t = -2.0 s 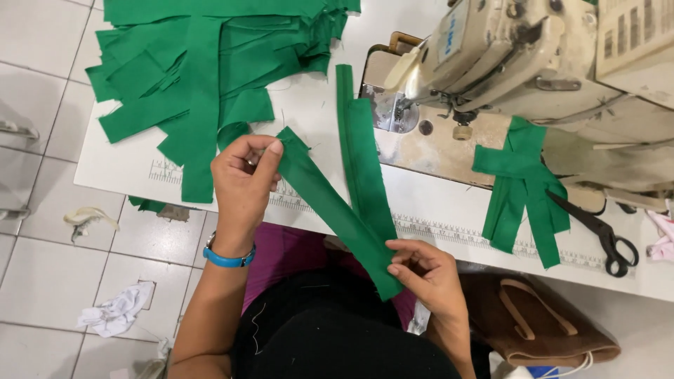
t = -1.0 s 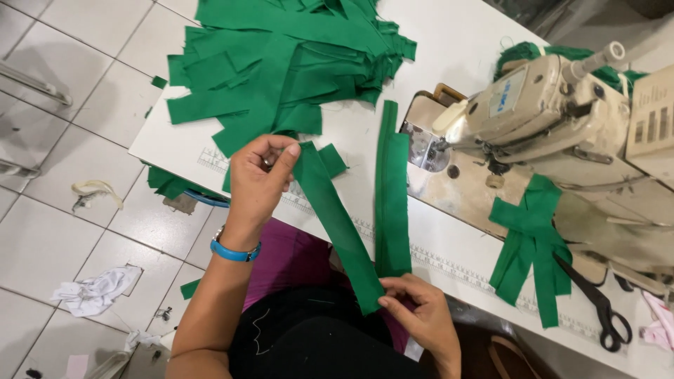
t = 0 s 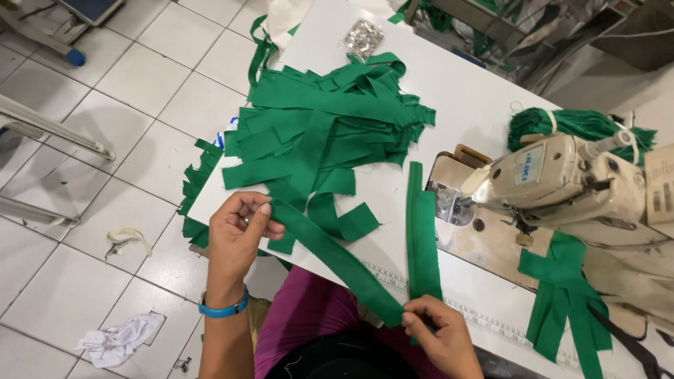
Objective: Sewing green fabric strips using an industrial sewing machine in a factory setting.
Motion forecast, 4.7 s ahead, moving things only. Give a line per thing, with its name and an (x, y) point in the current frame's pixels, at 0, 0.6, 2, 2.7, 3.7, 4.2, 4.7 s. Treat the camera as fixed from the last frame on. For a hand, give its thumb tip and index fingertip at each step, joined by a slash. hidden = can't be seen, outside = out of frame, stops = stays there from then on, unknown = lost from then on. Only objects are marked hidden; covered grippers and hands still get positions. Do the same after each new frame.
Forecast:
green fabric strip: (337, 260) (314, 211) stops
green zipper with fabric strip attached: (423, 247) (423, 247) (448, 256) (448, 256) (441, 247) (425, 252) (426, 250)
green fabric strip: (329, 100) (330, 98) outside hidden (325, 163) stops
green fabric strip: (563, 279) (563, 279) (563, 279) (579, 291) (407, 262) (394, 272) (395, 276)
left hand: (267, 206)/(269, 200) (254, 115)/(256, 116) (488, 373)/(510, 376) unknown
right hand: (407, 313)/(403, 312) (419, 301)/(410, 291) outside/(444, 345) (541, 272)/(537, 268) (444, 298)/(427, 286) (413, 297)/(405, 287) (413, 297)/(404, 289)

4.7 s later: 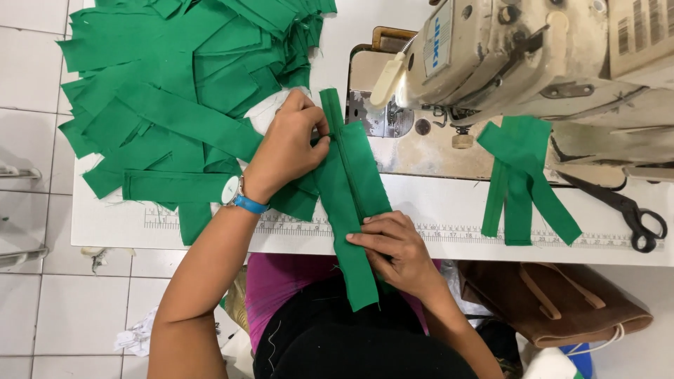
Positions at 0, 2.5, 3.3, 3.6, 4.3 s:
green zipper with fabric strip attached: (365, 184) (379, 199) (416, 199) stops
green fabric strip: (343, 221) (351, 207) (383, 212) (391, 200) (402, 173)
left hand: (324, 139)/(323, 134) (350, 147)/(349, 143) (380, 132)/(381, 126) (382, 143)/(384, 128) (389, 135)/(389, 116)

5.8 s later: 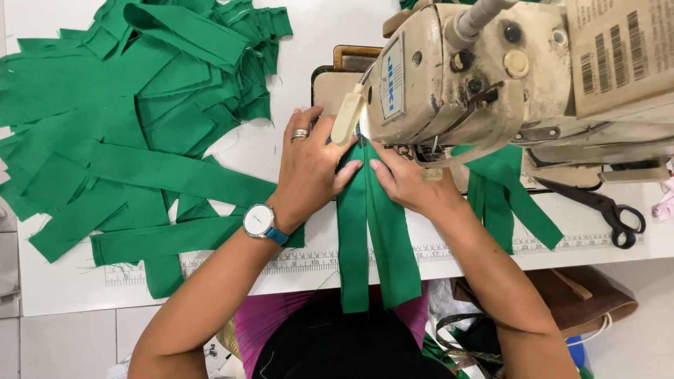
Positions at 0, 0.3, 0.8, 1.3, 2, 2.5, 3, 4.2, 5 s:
green zipper with fabric strip attached: (390, 221) (391, 222) (391, 224) (388, 219) (386, 221) (387, 220) (386, 210) (387, 216) (390, 248)
green fabric strip: (353, 226) (353, 227) (353, 227) (352, 225) (355, 225) (356, 230) (321, 204) (325, 223) (352, 261)
left hand: (357, 163)/(353, 140) (357, 163)/(353, 141) (358, 162)/(354, 140) (362, 161)/(354, 137) (360, 162)/(354, 138) (370, 214)/(351, 193) (331, 175)/(336, 179) (365, 174)/(369, 152) (393, 236)/(373, 210)
right hand: (373, 165)/(369, 139) (374, 162)/(374, 141) (382, 164)/(380, 146) (614, 178)/(616, 164) (604, 178)/(584, 175) (561, 202)/(575, 194) (365, 259)/(360, 247) unknown

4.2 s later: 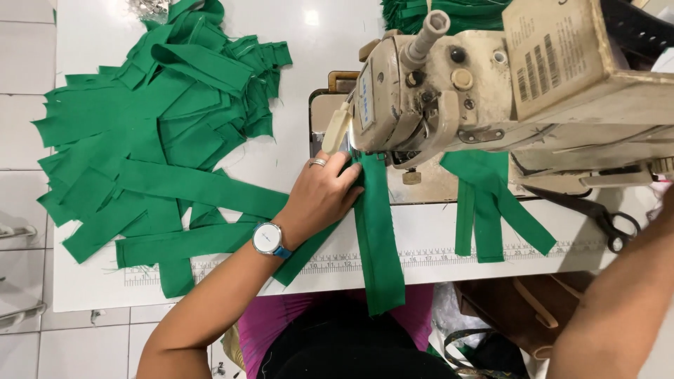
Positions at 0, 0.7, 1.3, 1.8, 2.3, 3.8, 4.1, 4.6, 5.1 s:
green zipper with fabric strip attached: (377, 226) (378, 255) (378, 259) (378, 254) (374, 252) (337, 240) (329, 238) (326, 233) (236, 281)
green fabric strip: (319, 234) (343, 268) (345, 271) (348, 264) (342, 263) (325, 280) (326, 286) (328, 278) (247, 319)
left hand: (356, 188)/(359, 167) (380, 244)/(361, 219) (378, 246)/(361, 218) (378, 243)/(361, 216) (365, 235)/(353, 216) (330, 218)/(333, 208) (312, 221)/(318, 200) (305, 227)/(316, 207) (201, 278)/(210, 258)

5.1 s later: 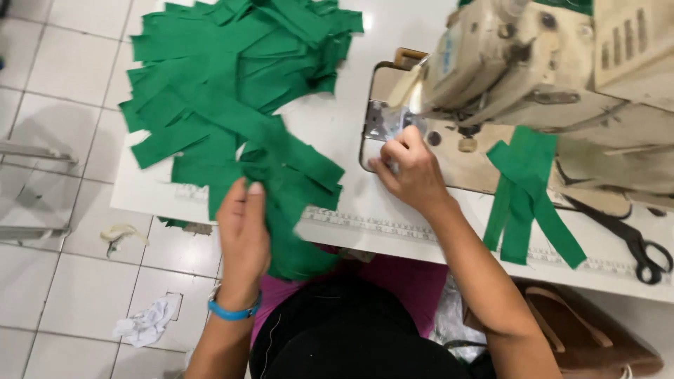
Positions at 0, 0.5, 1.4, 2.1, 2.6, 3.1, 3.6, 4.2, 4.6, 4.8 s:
green zipper with fabric strip attached: (282, 205) (344, 214) (353, 213) (398, 220) (439, 235) (440, 226) (430, 229) (405, 221) (418, 220) (425, 208)
green fabric strip: (284, 242) (335, 236) (342, 239) (386, 231) (321, 174) (328, 142) (322, 94) (282, 220) (369, 230) (367, 243)
left hand: (253, 194)/(265, 179) (325, 195)/(340, 198) (342, 198)/(349, 204) (375, 212)/(389, 183) (388, 161)/(413, 148) (399, 152)/(398, 154) (384, 16)/(363, 14) (281, 199)/(269, 203) (363, 234)/(344, 243) (360, 240)/(339, 252)
right hand: (376, 159)/(389, 161) (345, 188)/(347, 179) (368, 190)/(367, 195) (404, 253)/(400, 219) (443, 224)/(441, 220) (439, 227)/(436, 232) (433, 227)/(438, 216) (406, 182)/(409, 162) (411, 197)/(418, 173) (410, 171)/(412, 147)

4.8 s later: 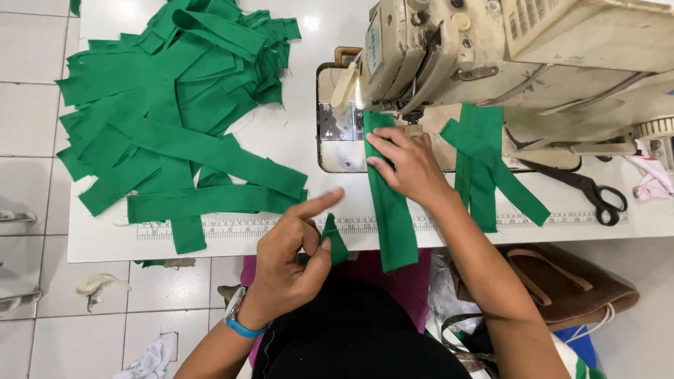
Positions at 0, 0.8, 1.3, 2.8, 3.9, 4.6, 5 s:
green zipper with fabric strip attached: (392, 195) (392, 174) (392, 174) (385, 171) (367, 169) (363, 168) (377, 186)
green fabric strip: (333, 242) (371, 210) (374, 217) (364, 207) (356, 202) (357, 207) (362, 207)
left hand: (326, 240)/(307, 257) (356, 197)/(377, 188) (346, 202)/(366, 196) (343, 173)/(349, 161) (331, 166)/(339, 139) (350, 170)/(334, 162) (354, 166)/(341, 153)
right hand: (371, 161)/(369, 138) (388, 211)/(375, 199) (408, 209)/(394, 206) (369, 199)/(368, 200) (362, 198)/(356, 194) (363, 199)/(357, 189) (357, 172)/(352, 158)

